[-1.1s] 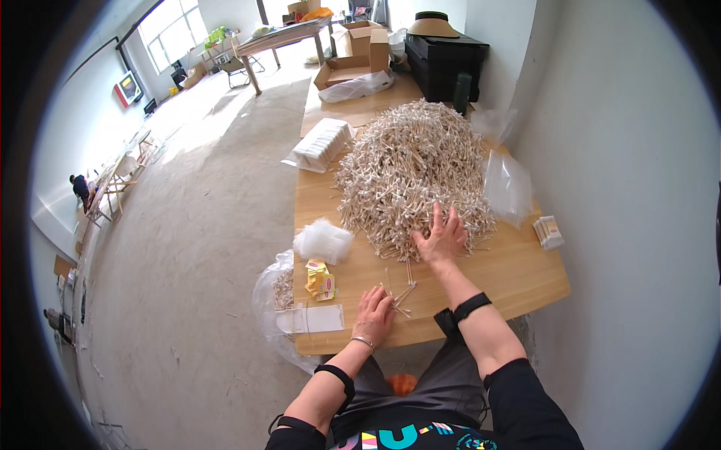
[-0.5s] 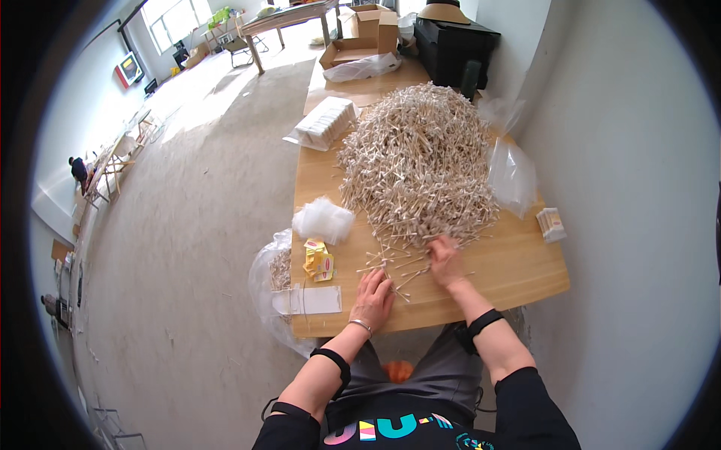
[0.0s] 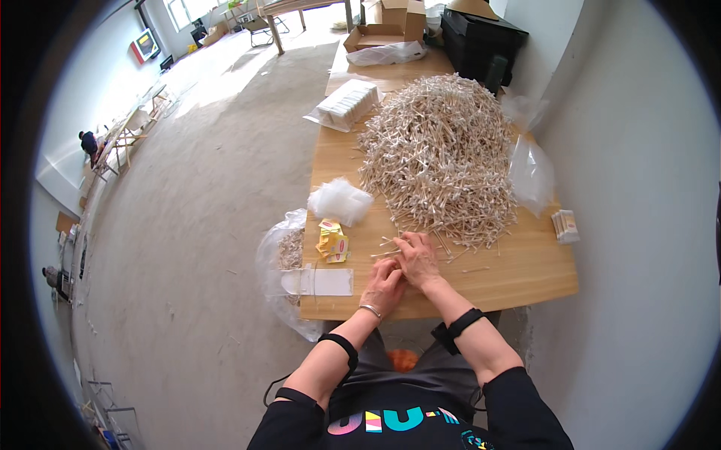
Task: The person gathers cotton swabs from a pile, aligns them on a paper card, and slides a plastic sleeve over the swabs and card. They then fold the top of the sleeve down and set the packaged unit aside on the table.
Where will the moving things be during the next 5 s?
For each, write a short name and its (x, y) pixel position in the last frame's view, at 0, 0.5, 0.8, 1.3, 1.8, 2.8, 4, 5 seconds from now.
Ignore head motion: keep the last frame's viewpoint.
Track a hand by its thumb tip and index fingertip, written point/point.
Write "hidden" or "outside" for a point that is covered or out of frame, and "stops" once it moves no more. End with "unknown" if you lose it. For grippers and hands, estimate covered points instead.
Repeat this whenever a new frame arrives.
small bunch of cotton swabs: (393, 254) (409, 267) (406, 271) (416, 275) (414, 275) (404, 278) stops
left hand: (405, 282)/(403, 273) (405, 283)/(399, 263) (404, 280)/(392, 254) (408, 274)/(405, 255) (397, 281)/(396, 274) (397, 280)/(396, 267) stops
right hand: (403, 253)/(402, 243) (423, 261)/(421, 259) (418, 270)/(416, 265) (423, 273)/(421, 267) (435, 277)/(432, 266) (415, 268)/(415, 264) (436, 253)/(434, 247) (408, 275)/(408, 271)

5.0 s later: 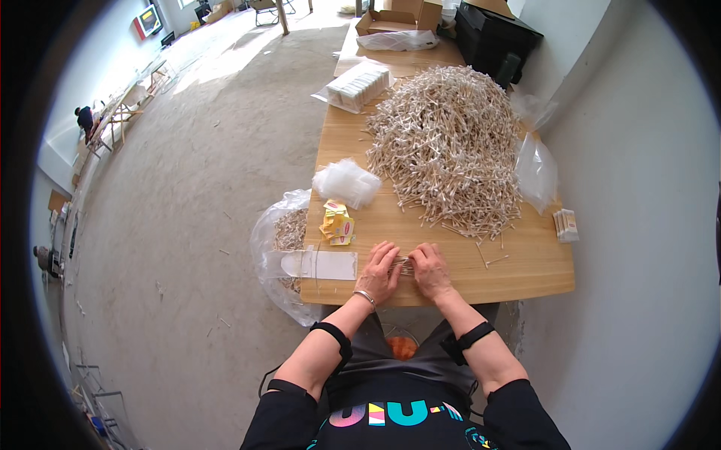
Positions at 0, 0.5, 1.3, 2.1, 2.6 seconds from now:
small bunch of cotton swabs: (404, 267) (404, 263) (389, 266) (391, 257) (388, 252)
left hand: (399, 267)/(397, 250) (395, 260)/(395, 255) (292, 221)/(273, 211) (368, 252)/(365, 237) (368, 252)/(366, 238)
right hand: (411, 262)/(411, 258) (413, 256)/(412, 249) (397, 272)/(401, 247) (386, 269)/(401, 236) (380, 266)/(395, 230)

